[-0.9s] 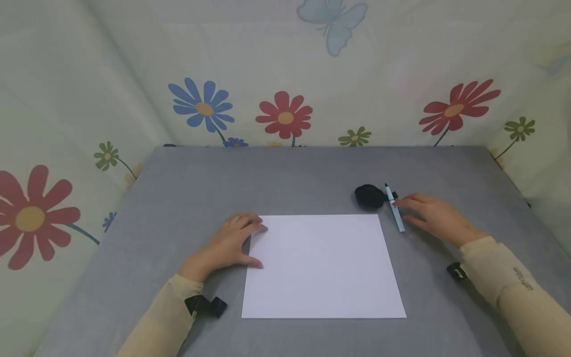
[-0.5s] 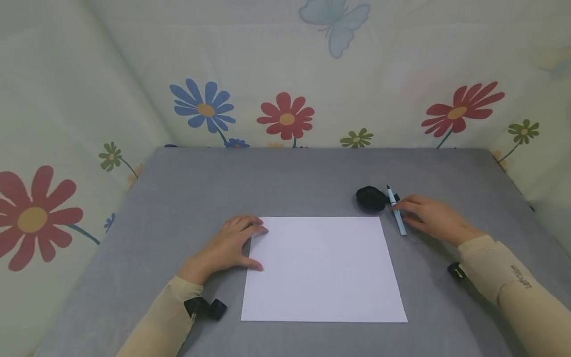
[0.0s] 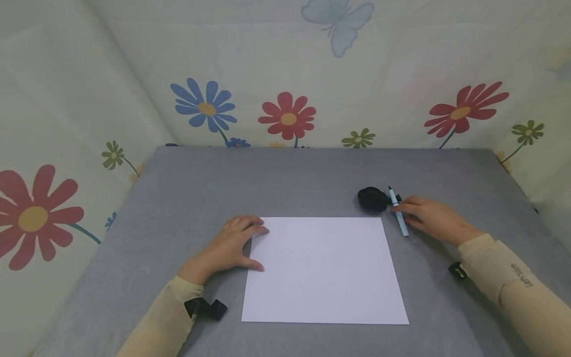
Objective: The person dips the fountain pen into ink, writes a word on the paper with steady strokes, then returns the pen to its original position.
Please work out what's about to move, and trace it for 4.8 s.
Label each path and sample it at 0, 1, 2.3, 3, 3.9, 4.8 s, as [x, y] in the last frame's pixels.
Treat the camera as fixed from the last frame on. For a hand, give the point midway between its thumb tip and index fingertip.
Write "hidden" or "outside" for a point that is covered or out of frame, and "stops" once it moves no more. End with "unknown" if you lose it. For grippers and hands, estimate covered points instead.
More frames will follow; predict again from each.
light blue fountain pen: [399, 211] [400, 211] [408, 196] [410, 193] [408, 199] [407, 201]
right hand: [391, 216] [391, 215] [397, 201] [392, 195] [391, 197] [389, 200]

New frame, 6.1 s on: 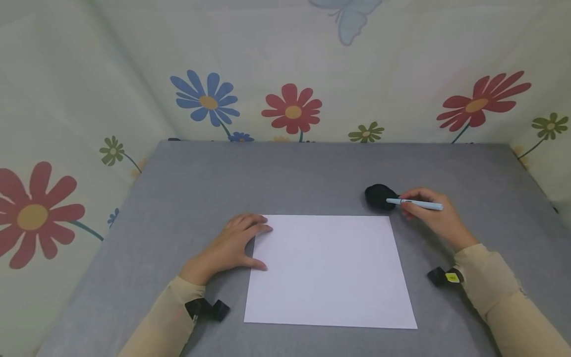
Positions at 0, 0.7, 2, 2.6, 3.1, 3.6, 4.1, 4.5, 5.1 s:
light blue fountain pen: [412, 202] [412, 203] [422, 196] [423, 196] [422, 195] [414, 198] [382, 212] [365, 224] [343, 238]
right hand: [392, 202] [392, 201] [398, 192] [397, 192] [395, 190] [385, 193] [357, 208] [339, 219] [318, 232]

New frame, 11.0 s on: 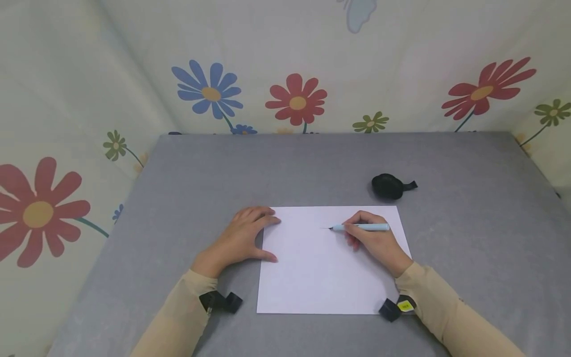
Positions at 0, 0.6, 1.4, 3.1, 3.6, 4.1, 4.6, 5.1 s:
light blue fountain pen: [360, 227] [361, 227] [366, 227] [374, 227] [375, 227] [377, 226] [377, 224] [373, 222]
right hand: [337, 226] [340, 226] [343, 225] [351, 225] [352, 225] [354, 223] [354, 219] [348, 218]

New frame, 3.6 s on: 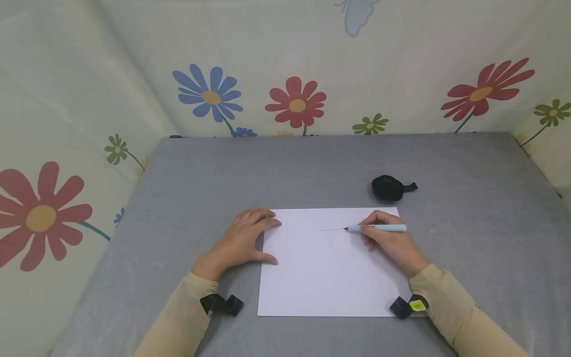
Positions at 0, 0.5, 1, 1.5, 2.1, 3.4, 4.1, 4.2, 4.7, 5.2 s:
light blue fountain pen: [376, 228] [377, 228] [377, 226] [373, 223] [357, 230] stops
right hand: [352, 227] [354, 225] [354, 221] [348, 219] [333, 225] [337, 223] stops

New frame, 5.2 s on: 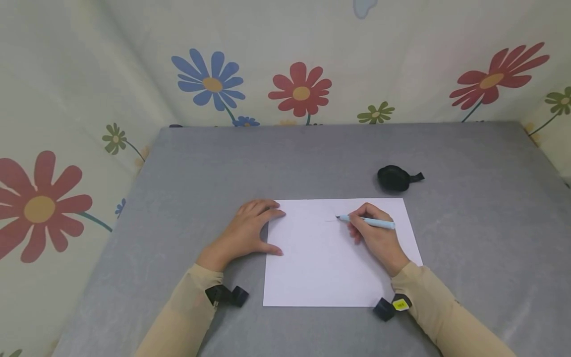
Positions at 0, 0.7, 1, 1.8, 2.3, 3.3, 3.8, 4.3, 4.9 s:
light blue fountain pen: [366, 221] [366, 222] [366, 223] [365, 225] [365, 226] [360, 232] stops
right hand: [343, 216] [343, 217] [343, 218] [343, 221] [342, 223] [337, 230] [334, 233] [334, 232] [332, 229]

